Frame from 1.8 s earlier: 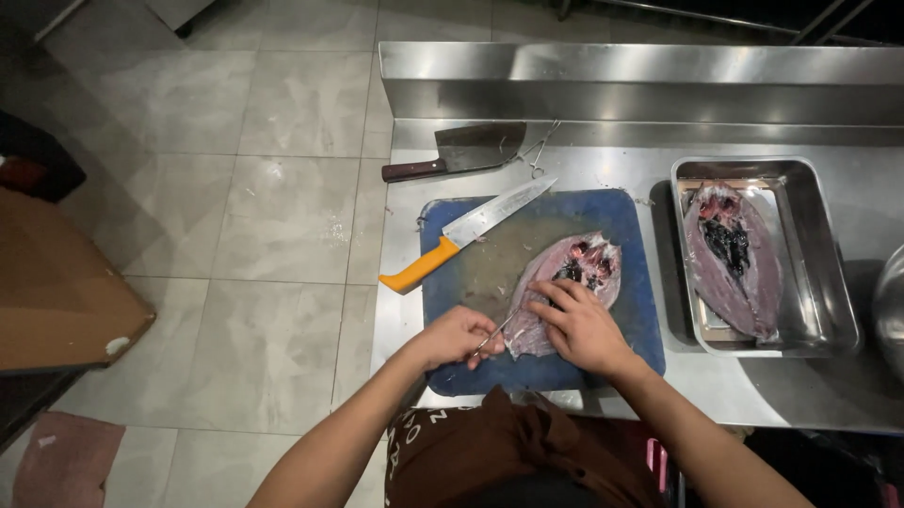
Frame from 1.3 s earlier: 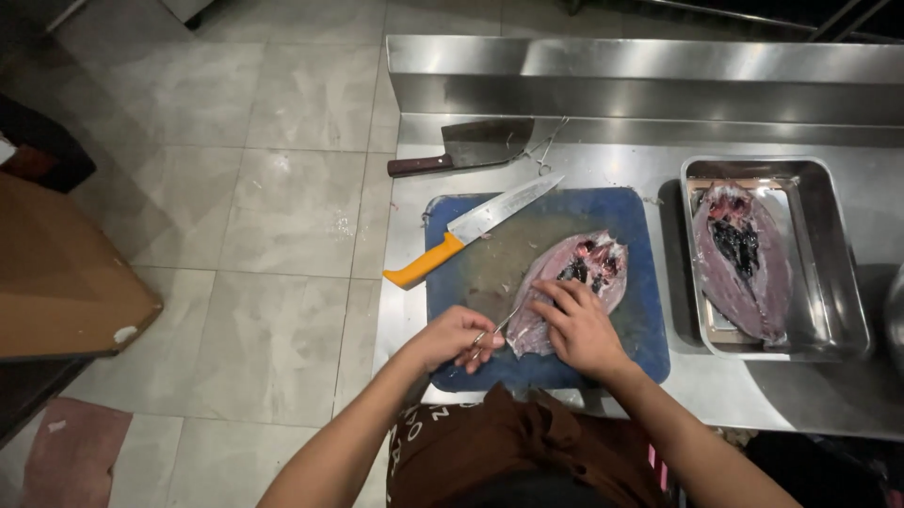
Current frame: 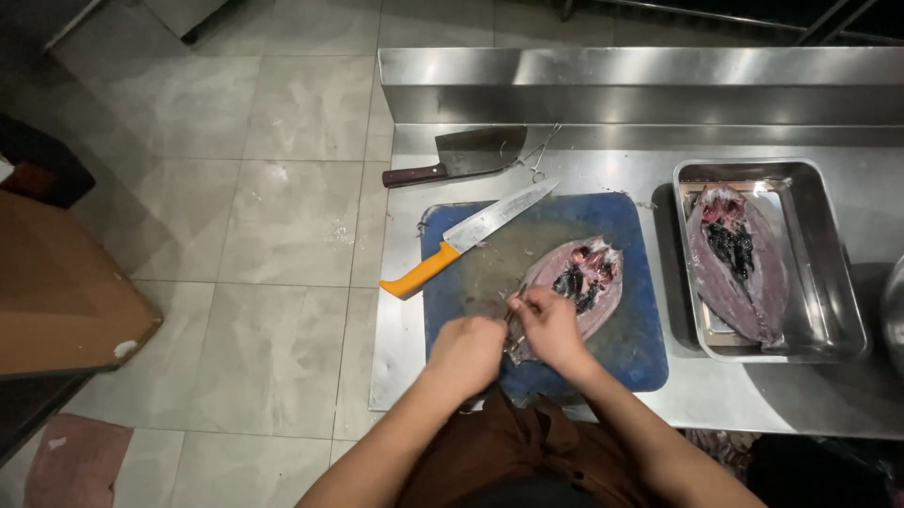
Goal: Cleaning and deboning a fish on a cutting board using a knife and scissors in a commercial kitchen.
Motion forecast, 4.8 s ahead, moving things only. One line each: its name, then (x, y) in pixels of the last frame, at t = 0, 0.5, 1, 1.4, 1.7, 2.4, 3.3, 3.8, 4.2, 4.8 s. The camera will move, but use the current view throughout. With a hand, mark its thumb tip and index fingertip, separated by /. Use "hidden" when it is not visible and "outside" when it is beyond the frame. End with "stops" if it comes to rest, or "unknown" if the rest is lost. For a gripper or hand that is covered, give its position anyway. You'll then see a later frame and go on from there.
small metal scissor-style forceps: (511, 312) (520, 320) (506, 312) (514, 320) (515, 323) (514, 326) (511, 318) (523, 329) (513, 282) (512, 305)
left hand: (500, 342)/(496, 342) (502, 343)/(521, 305) (511, 346)/(511, 289) (514, 344)/(514, 310) (525, 329)/(519, 307) (530, 319)/(521, 307) (526, 308)/(519, 293) (533, 312)/(532, 310) (525, 318)/(508, 277) (501, 332)/(501, 324)
right hand: (512, 302)/(519, 311) (531, 294)/(526, 299) (536, 294)/(533, 281) (539, 310)/(532, 286) stops

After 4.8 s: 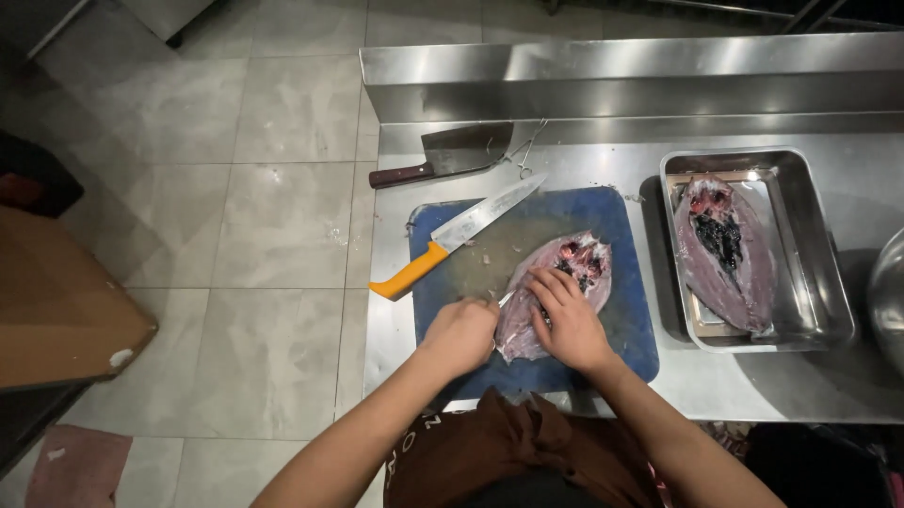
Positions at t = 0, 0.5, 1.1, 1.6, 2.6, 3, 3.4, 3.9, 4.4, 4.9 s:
small metal scissor-style forceps: (501, 302) (505, 304) (505, 302) (502, 302) (496, 291) (493, 300) (501, 300) (497, 298) (505, 302) (469, 292)
left hand: (491, 330)/(491, 321) (496, 329)/(494, 321) (496, 323)/(495, 313) (487, 333)/(494, 305) (485, 323)/(488, 292) (484, 340)/(482, 313) (486, 327)/(484, 325) (482, 330)/(482, 313) (488, 328)/(487, 331) (460, 329)/(450, 321)

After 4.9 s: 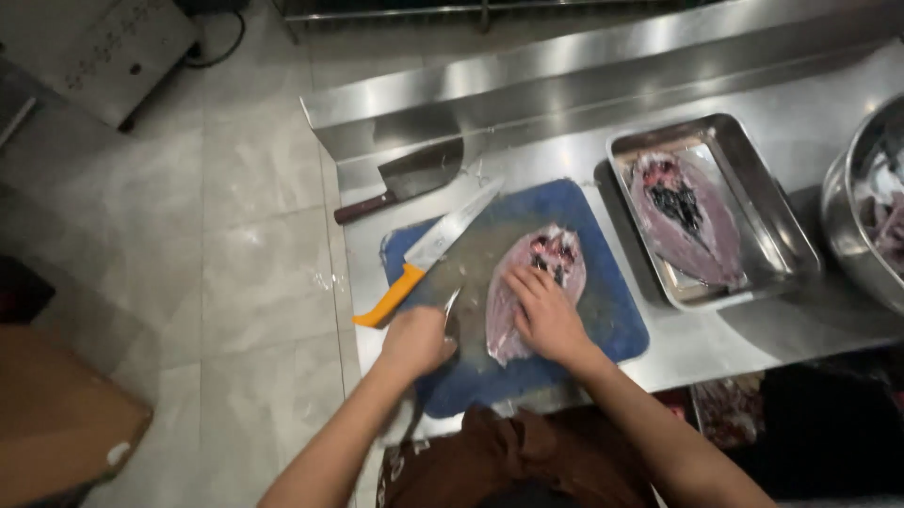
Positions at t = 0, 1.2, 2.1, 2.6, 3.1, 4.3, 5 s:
small metal scissor-style forceps: (449, 305) (477, 314) (481, 297) (475, 309) (464, 316) (482, 297) (478, 309)
left hand: (447, 342)/(436, 337) (461, 343)/(452, 343) (469, 306)/(464, 320) (455, 325)/(447, 336) (444, 349)/(437, 343) (469, 313)/(465, 319) (459, 339)/(452, 337)

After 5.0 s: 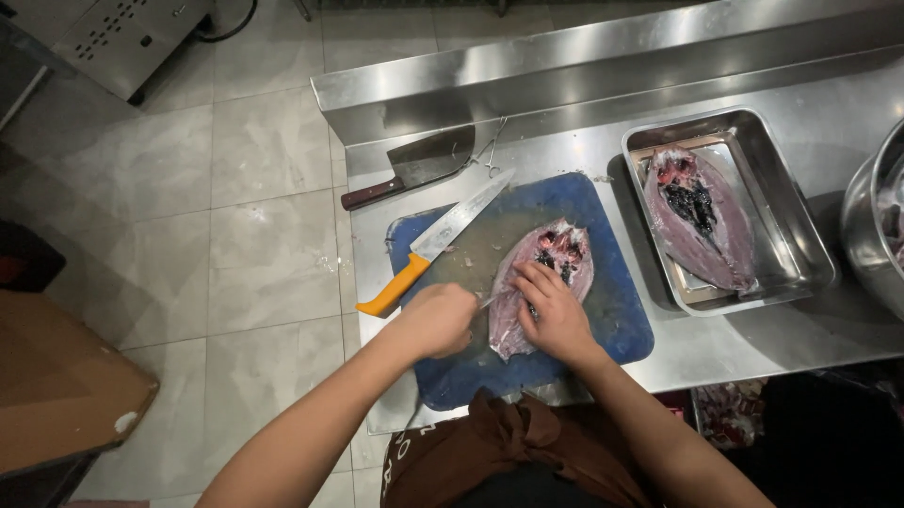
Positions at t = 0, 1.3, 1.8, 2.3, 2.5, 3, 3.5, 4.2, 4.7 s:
small metal scissor-style forceps: (482, 303) (487, 294) (473, 304) (434, 293) (473, 288) (494, 289) (458, 284) (490, 292) (458, 271)
left hand: (461, 333)/(454, 331) (469, 320)/(464, 325) (448, 337)/(440, 343) (426, 321)/(423, 313) (456, 324)/(461, 299) (487, 306)/(482, 314) (452, 313)/(449, 302) (482, 315)/(477, 323) (457, 299)/(451, 274)

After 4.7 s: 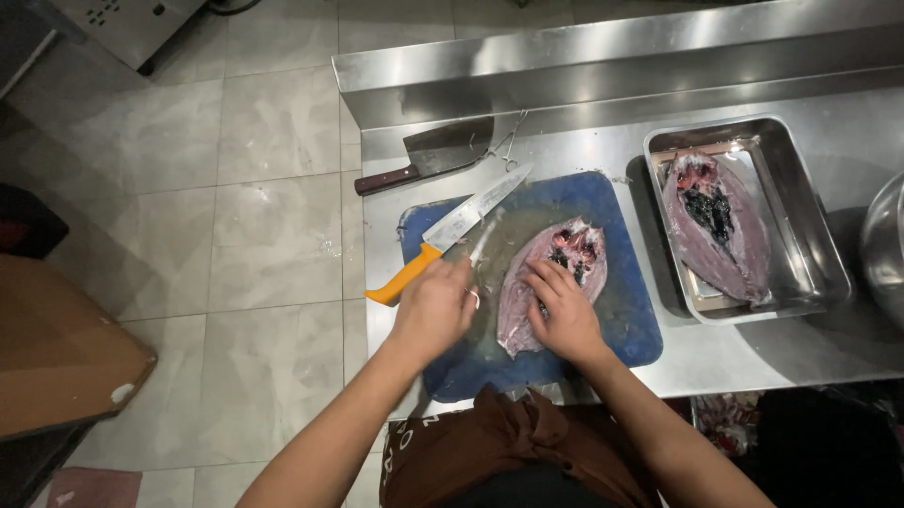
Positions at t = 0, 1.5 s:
left hand: (471, 292)/(465, 266) (503, 269)/(488, 239)

